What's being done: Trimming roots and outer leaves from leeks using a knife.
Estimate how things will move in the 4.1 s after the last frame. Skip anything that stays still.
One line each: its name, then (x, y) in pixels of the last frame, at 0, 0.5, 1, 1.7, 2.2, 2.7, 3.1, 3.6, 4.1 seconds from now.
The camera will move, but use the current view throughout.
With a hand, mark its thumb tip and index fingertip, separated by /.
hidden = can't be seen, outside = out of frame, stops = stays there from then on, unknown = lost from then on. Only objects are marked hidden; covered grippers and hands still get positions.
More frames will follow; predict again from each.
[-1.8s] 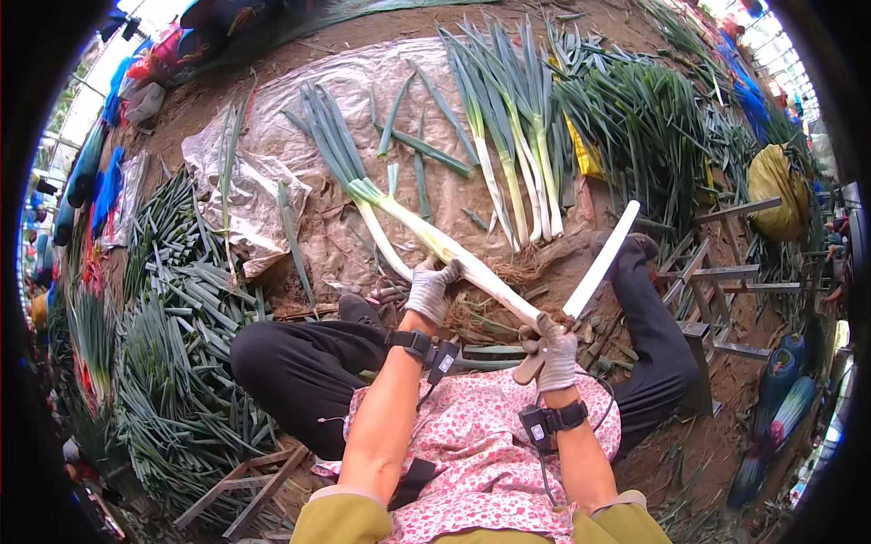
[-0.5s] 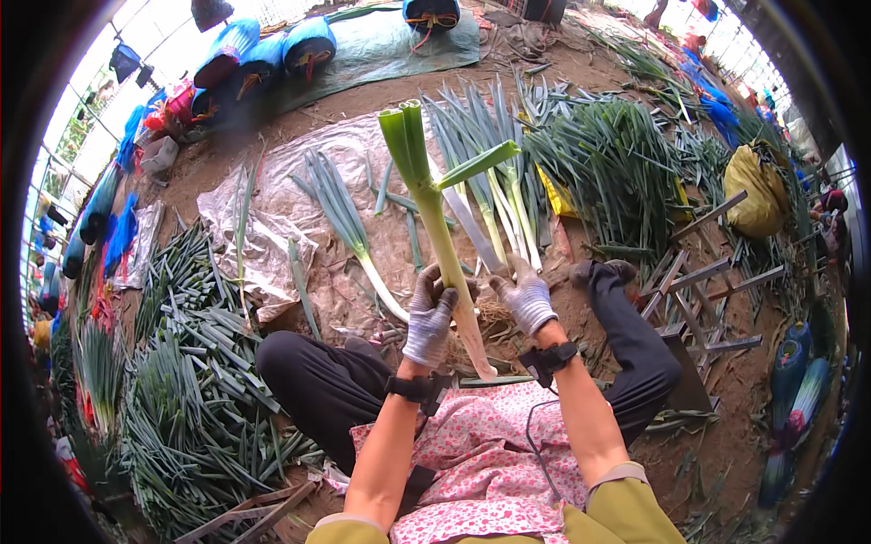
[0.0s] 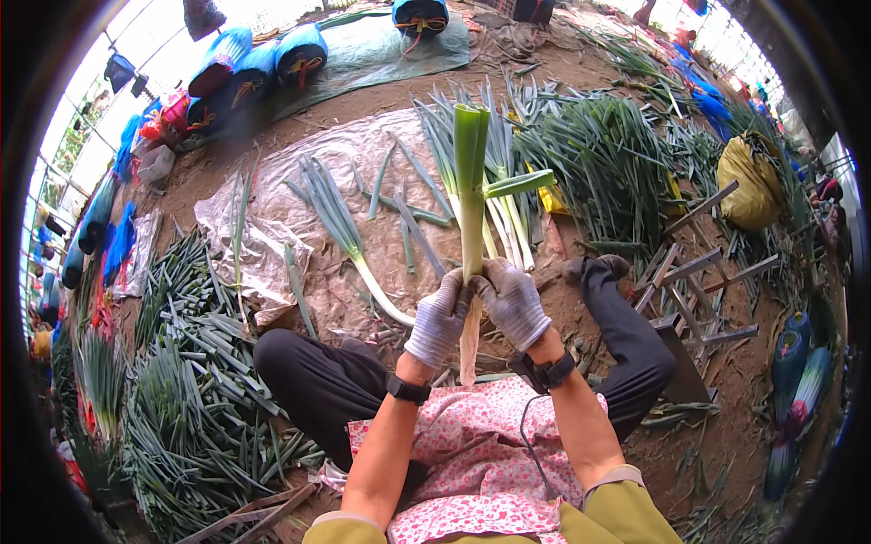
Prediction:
thick leek with cut green top: (472, 245) (460, 252) (468, 256) (446, 257) (450, 243) (460, 234) (291, 268) (338, 261) (360, 264)
leek outer layers with forked leaves: hidden hidden hidden hidden hidden hidden (512, 296) (492, 322) (492, 322)
left hand: (465, 286)/(467, 271) (451, 290)/(454, 278) (453, 287)/(449, 281) (465, 281)/(462, 267) (480, 276)/(480, 274) (473, 252)/(479, 270) (272, 268)/(317, 263) (312, 236)/(327, 238) (366, 255)/(371, 258)
right hand: (474, 278)/(476, 270) (470, 280)/(468, 274) (480, 270)/(470, 274) (467, 277)/(473, 265) (479, 233)/(477, 192) (482, 202)/(484, 198) (567, 252)/(566, 262) (456, 294)/(446, 266) (441, 287)/(421, 299)

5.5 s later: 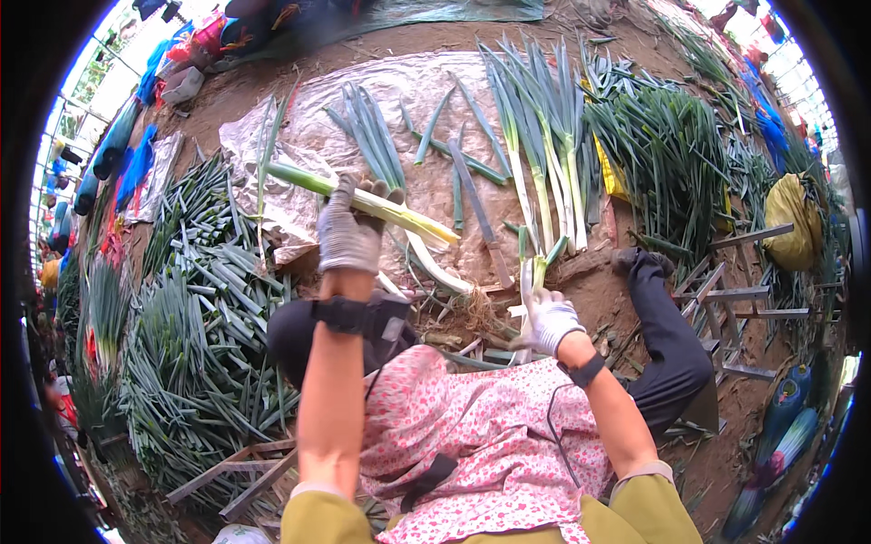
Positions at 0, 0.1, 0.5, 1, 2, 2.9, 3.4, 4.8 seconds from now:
long knife with wooden handle: (478, 214) (478, 214) (469, 193) (479, 125) (463, 203) (415, 173) (479, 262) (537, 203)
thick leek with cut green top: (365, 203) (352, 178) (354, 174) (355, 173) (334, 259) (401, 267) (407, 260) (433, 199)
short white leek stalk: (389, 286) (389, 286) (389, 286) (389, 286) (389, 286) (426, 243) (429, 235) (446, 194)
left hand: (342, 177)/(351, 185) (339, 163)/(350, 166) (361, 162)/(352, 168) (354, 163)/(350, 166) (347, 252)/(342, 259) (397, 242)/(401, 251) (396, 234)/(403, 241) (451, 194)/(446, 193)
right hand: (512, 329)/(515, 303) (520, 313)/(529, 284) (485, 261)/(497, 254) (485, 243)/(480, 235) (495, 292)/(494, 288) (474, 295)/(480, 283) (501, 307)/(506, 296) (543, 296)/(544, 295)

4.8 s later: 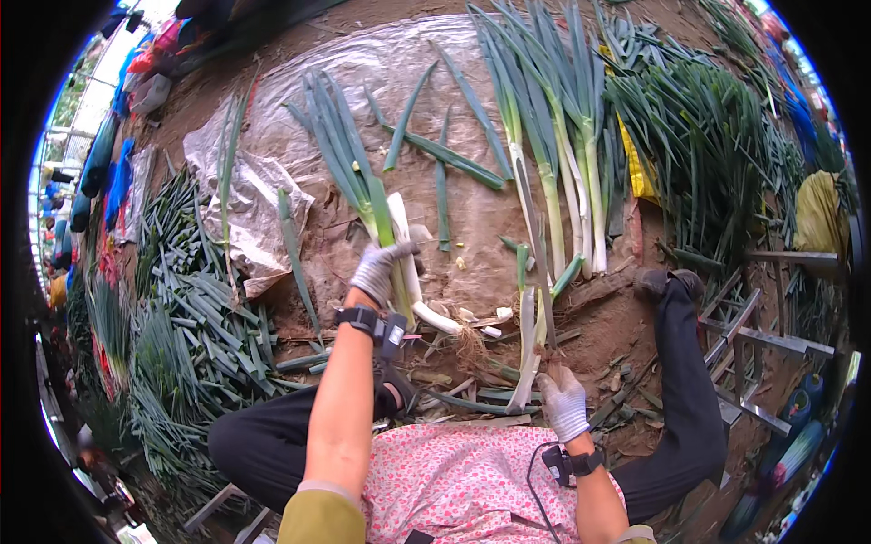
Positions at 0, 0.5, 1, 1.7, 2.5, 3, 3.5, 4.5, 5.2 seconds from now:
long knife with wooden handle: (540, 265) (572, 164) (616, 198) (594, 308) (527, 376) (508, 352) (505, 383) (521, 341) (535, 428)
thick leek with cut green top: (391, 252) (463, 270) (470, 316) (467, 430) (373, 399) (408, 422) (394, 414) (443, 441) (396, 404)
short white leek stalk: (406, 248) (545, 281) (515, 360) outside outside outside outside outside outside
left hand: (414, 245)/(410, 237) (489, 291)/(490, 267) (505, 334)/(500, 317) (507, 438)/(501, 427) (389, 380)/(397, 381) (445, 430)/(439, 411) (416, 410)/(418, 394) (471, 446)/(470, 442) (418, 396)/(418, 394)
right hand: (542, 377)/(544, 371) (514, 298)/(524, 268) (563, 293)/(570, 290) (504, 465)/(526, 446) (482, 498)/(501, 476) (499, 483)/(519, 470) (480, 506)/(494, 482) (483, 479)/(500, 456) (506, 518)/(496, 488)

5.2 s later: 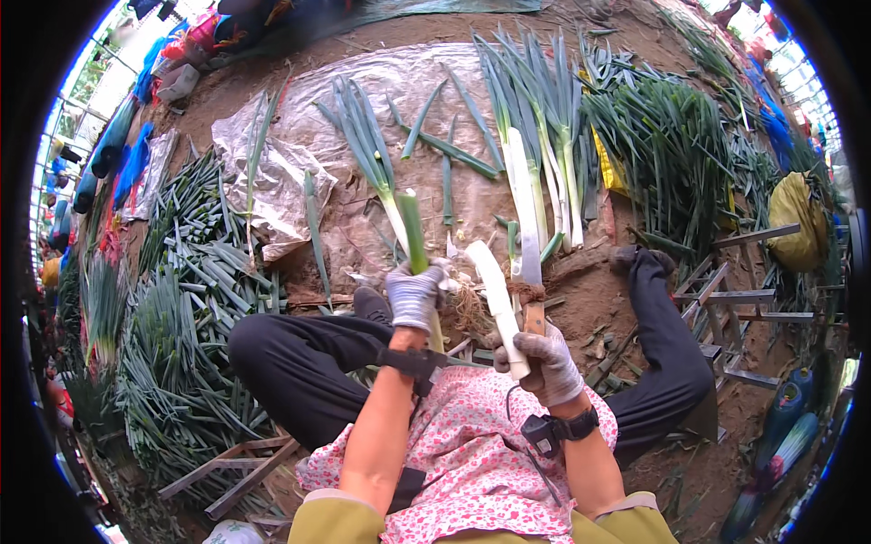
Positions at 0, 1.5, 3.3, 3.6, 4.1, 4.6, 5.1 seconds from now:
long knife with wooden handle: (528, 242) (518, 236) (534, 255) (534, 255) (529, 254) (513, 194) (497, 208)
thick leek with cut green top: (421, 272) (415, 276) (477, 311) (481, 318) (459, 294) (478, 289) (462, 294)
short white leek stalk: (501, 306) (491, 309) (537, 346) (547, 349) (528, 348) (491, 282) (479, 292)
left hand: (439, 264)/(438, 263) (438, 269)/(435, 266) (498, 318)/(507, 291) (500, 329)/(510, 304) (486, 298)/(486, 301) (496, 255)/(494, 268) (488, 253)/(479, 253)
right hand: (516, 336)/(504, 324) (498, 344)/(504, 332) (568, 352)/(545, 342) (573, 353)/(551, 343) (576, 367)/(554, 358) (505, 295)/(513, 279) (496, 287)/(514, 277)

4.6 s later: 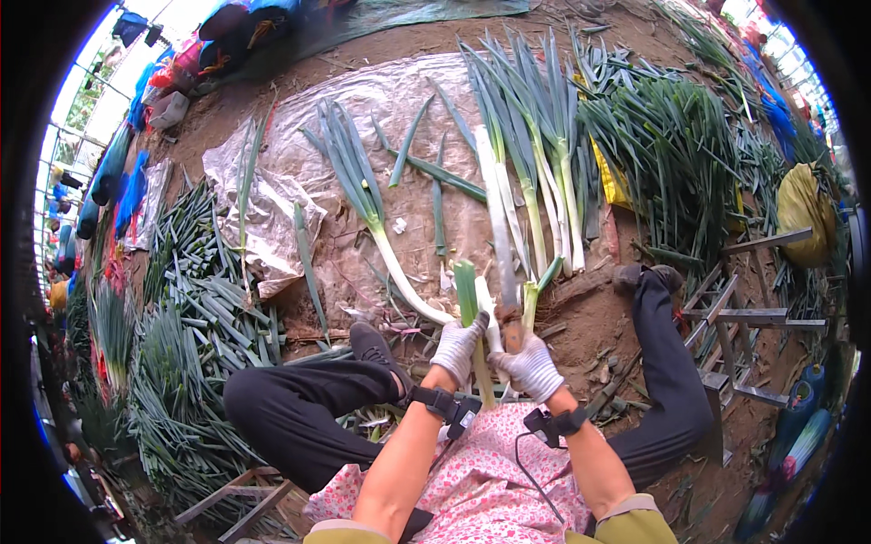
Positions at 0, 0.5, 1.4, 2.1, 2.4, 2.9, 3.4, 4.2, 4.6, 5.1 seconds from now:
long knife with wooden handle: (501, 242) (490, 246) (623, 225) (584, 230) (558, 184) (542, 237) (529, 265) (527, 277) (620, 243) (614, 248)
thick leek with cut green top: (474, 330) (463, 326) (416, 229) stops
short white leek stalk: (489, 320) (479, 325) (433, 226) stops
slender white-stemmed leek: (501, 166) (501, 166) (507, 186) (465, 203) (463, 227) (365, 265) (381, 284) (378, 273) (421, 208) (411, 208)
left hand: (484, 311)/(484, 321) (481, 297)/(473, 295) (526, 211)/(508, 201) (477, 234)/(476, 237) (457, 288)/(449, 279) (361, 266)/(363, 267) (346, 280)/(354, 279) (370, 252)/(375, 255) (459, 190)/(448, 183) (542, 214)/(535, 208)
right hand: (493, 355)/(503, 334) (490, 334)/(509, 320) (577, 285)/(579, 286) (599, 293)/(608, 281) (608, 288)/(620, 267) (578, 337)/(586, 332) (529, 373)/(533, 364) (542, 359)/(549, 354) (603, 326)/(603, 325) (604, 325)/(603, 328)

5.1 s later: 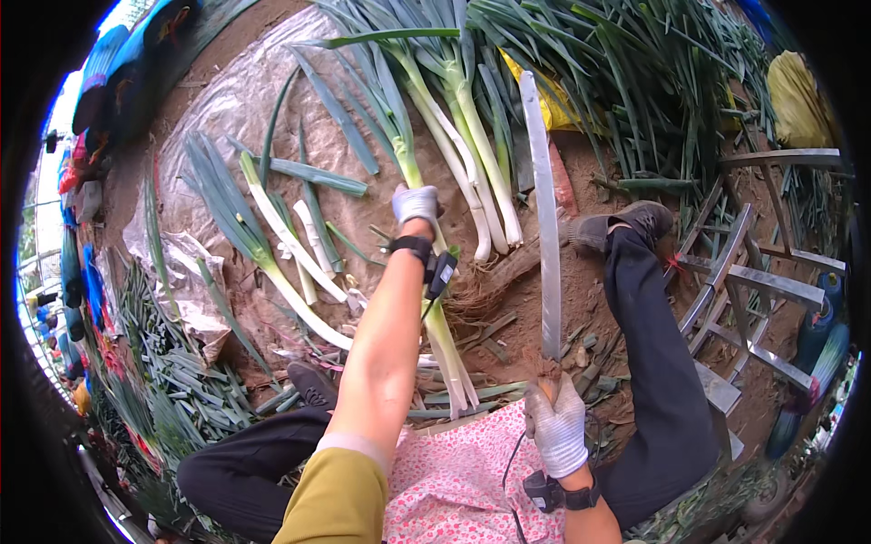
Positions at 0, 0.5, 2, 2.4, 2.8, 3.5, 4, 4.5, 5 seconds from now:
long knife with wooden handle: (548, 238) (463, 260) (327, 376) (265, 453) (201, 404) (468, 284) (553, 249) (601, 244) (630, 231)
leek with pale green stem: (411, 174) (273, 306) (218, 411) (201, 444) (218, 440) (264, 298) (281, 246) stops
left hand: (436, 190)/(425, 183) (289, 344)/(294, 341) (222, 467)/(219, 446) (172, 465)/(176, 461) (193, 452)/(197, 456) (265, 283)/(255, 279) (332, 253)/(297, 229) (438, 238)/(420, 217) (485, 133)/(468, 123)
right hand: (531, 387)/(536, 381) (497, 469)/(514, 449) (425, 490)/(448, 470) outside/(377, 539) outside/(362, 543) (497, 426)/(510, 409) (531, 395)/(546, 373) (552, 383)/(558, 373) (568, 402)/(571, 393)

